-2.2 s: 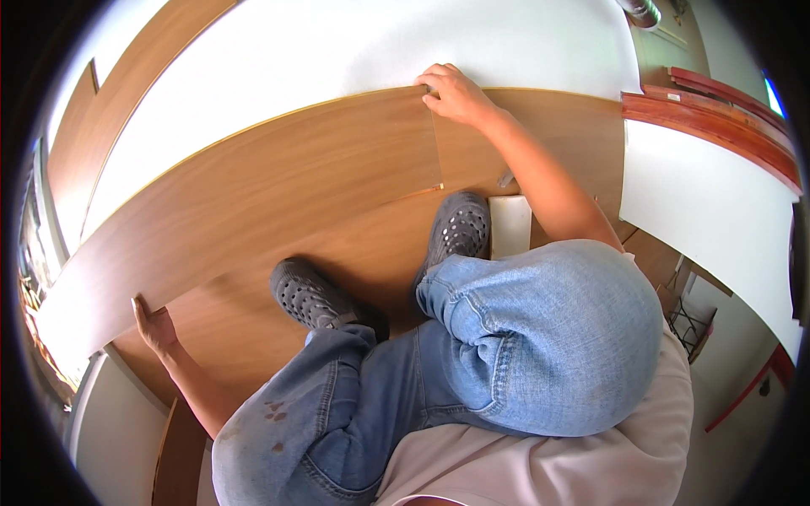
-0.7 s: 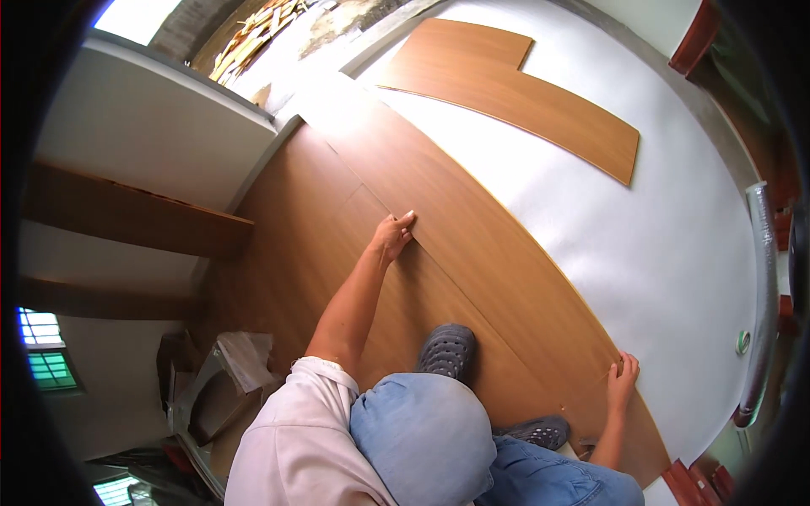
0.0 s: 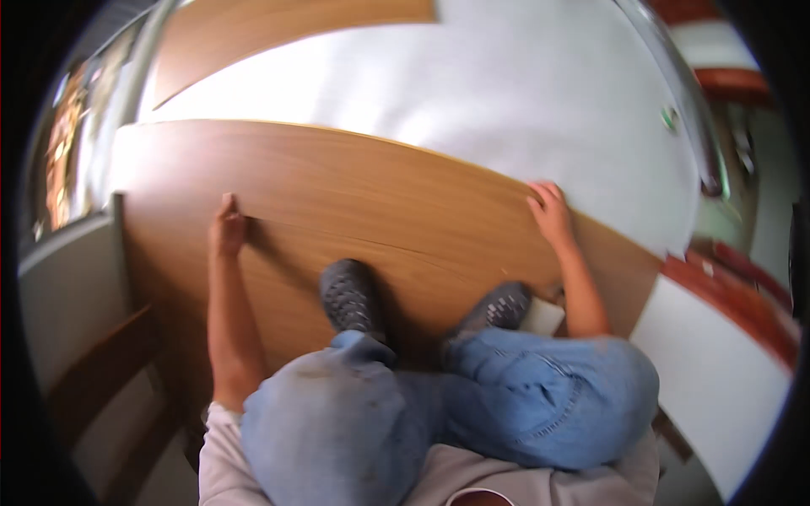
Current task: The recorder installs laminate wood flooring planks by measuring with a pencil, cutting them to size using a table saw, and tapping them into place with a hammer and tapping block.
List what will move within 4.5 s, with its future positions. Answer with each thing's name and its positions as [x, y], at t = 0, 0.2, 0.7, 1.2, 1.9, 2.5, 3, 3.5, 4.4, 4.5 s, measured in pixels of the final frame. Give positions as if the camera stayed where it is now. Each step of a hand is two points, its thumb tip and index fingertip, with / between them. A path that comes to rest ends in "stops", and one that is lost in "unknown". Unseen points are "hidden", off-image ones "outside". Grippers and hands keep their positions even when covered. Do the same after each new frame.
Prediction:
long laminate floor plank: [314, 183] [362, 186] [366, 188] [300, 170] [313, 182] [386, 190] [401, 195] [390, 193] [377, 188] [376, 187]
left hand: [228, 196]/[232, 194] [218, 195]/[224, 191] [214, 196]/[220, 193] [237, 191]/[247, 203] [257, 198]/[244, 200] [335, 152]/[332, 125] [330, 144]/[319, 128] [334, 147]/[320, 130] [345, 143]/[331, 130] [344, 143]/[331, 131]
right hand: [532, 199]/[533, 184] [529, 218]/[534, 197] [517, 257]/[521, 234] [516, 263]/[526, 234] [514, 261]/[524, 235] [517, 197]/[520, 178] [506, 196]/[513, 183] [512, 195]/[518, 185] [565, 300]/[571, 299] [564, 296]/[567, 294]

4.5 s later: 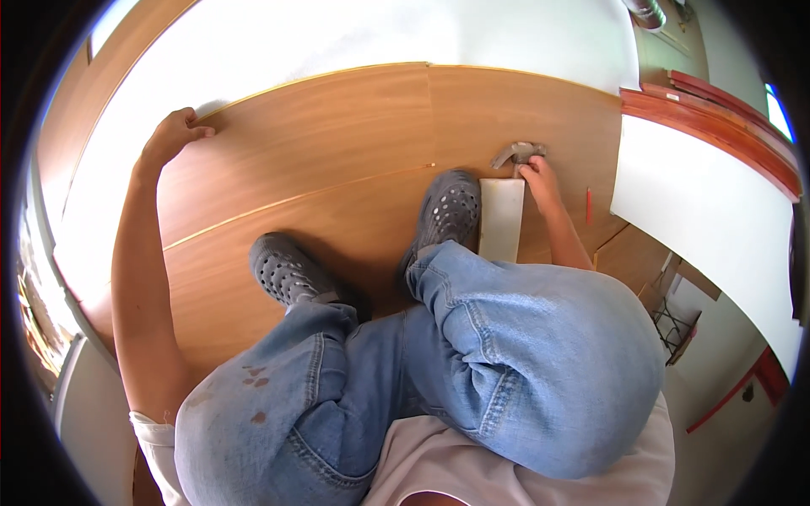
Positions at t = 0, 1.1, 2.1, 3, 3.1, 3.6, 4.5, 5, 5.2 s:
long laminate floor plank: [263, 151] [224, 175] [214, 182] [209, 172] [206, 171] [216, 174] stops
claw hammer: [520, 159] hidden [522, 177] [380, 62] [359, 69] [329, 65] outside outside outside
white tapping block: [501, 220] [504, 187] [506, 147] [256, 161] [260, 158] [222, 99] [217, 87] stops
left hand: [209, 132]/[193, 129] [239, 124]/[220, 117] [236, 128]/[214, 125] [208, 105]/[207, 111] [207, 102]/[205, 112] [193, 88]/[201, 106] [209, 108]/[189, 97] stops
right hand: [520, 165]/[524, 161] [526, 151]/[537, 150] [511, 173]/[524, 155] [367, 101]/[363, 98] [350, 109]/[350, 108] [295, 98]/[289, 82] outside outside outside

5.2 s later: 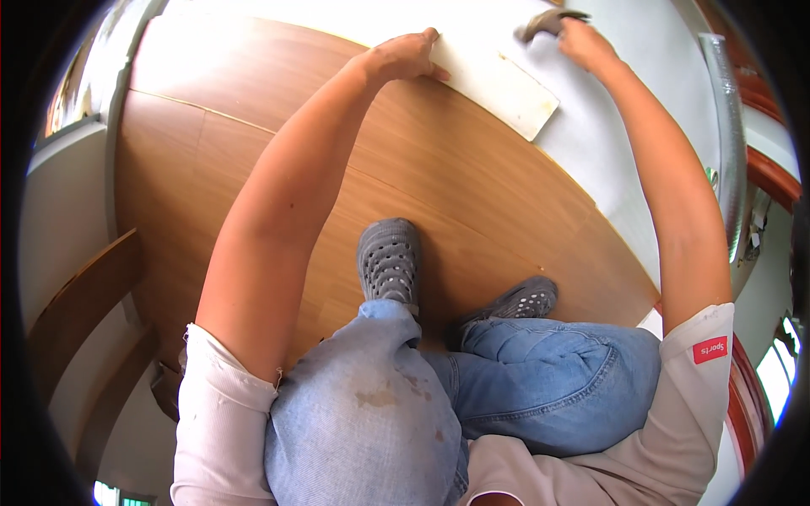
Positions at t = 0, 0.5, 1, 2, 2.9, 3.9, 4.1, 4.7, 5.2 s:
claw hammer: [561, 28] [524, 63] [534, 63] [558, 63] [547, 36] [625, 103] [634, 118] outside outside
white tapping block: [494, 86] [489, 87] [478, 79] [480, 91] [490, 91] [460, 80] [409, 42] [360, 24] [359, 24]
left hand: [447, 76]/[431, 43] [436, 75]/[421, 35] [434, 68]/[419, 34] [434, 80]/[419, 53] [440, 84]/[422, 50] [394, 63]/[384, 44] [351, 44]/[338, 27] [311, 33]/[301, 14] [307, 34]/[300, 11]
right hand: [562, 41]/[564, 31] [563, 56]/[564, 52] [570, 59]/[566, 58] [589, 65]/[590, 63] [561, 35]/[557, 33] [628, 109]/[628, 97] [638, 131]/[643, 118] outside [495, 9]/outside

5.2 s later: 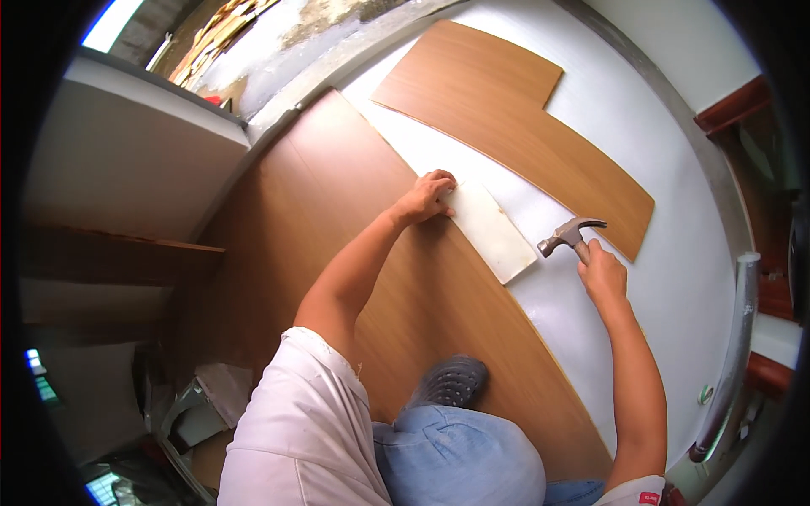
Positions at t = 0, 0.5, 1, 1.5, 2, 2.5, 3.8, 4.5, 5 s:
claw hammer: [582, 250] [612, 468] [534, 483] stops
white tapping block: [491, 231] [464, 204] [491, 229] [491, 229] [491, 229] hidden hidden hidden hidden
left hand: [451, 214]/[454, 189] [430, 185]/[438, 162] [518, 301]/[534, 296] [531, 283]/[543, 270] [531, 284]/[539, 270] [582, 301]/[597, 305] [610, 438]/[614, 436] [617, 424]/[625, 407] [651, 374]/[653, 361]
right hand: [586, 266]/[593, 257] [604, 468]/[609, 473] [529, 480]/[521, 488] [596, 421]/[615, 423] [603, 414]/[619, 413] [620, 449]/[623, 457] [539, 490]/[544, 491] [256, 433]/[232, 431] [322, 476]/[315, 481]

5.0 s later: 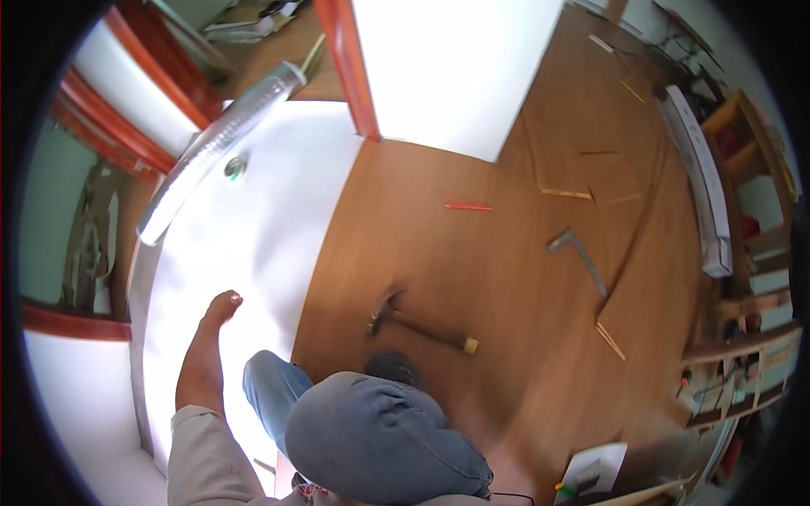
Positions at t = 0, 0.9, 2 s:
cardboard box of planks: [639, 495] outside outside
left hand: [242, 298]/[239, 299] [280, 312]/[277, 315] [278, 314]/[275, 318]
right hand: [573, 452]/[588, 449] outside outside

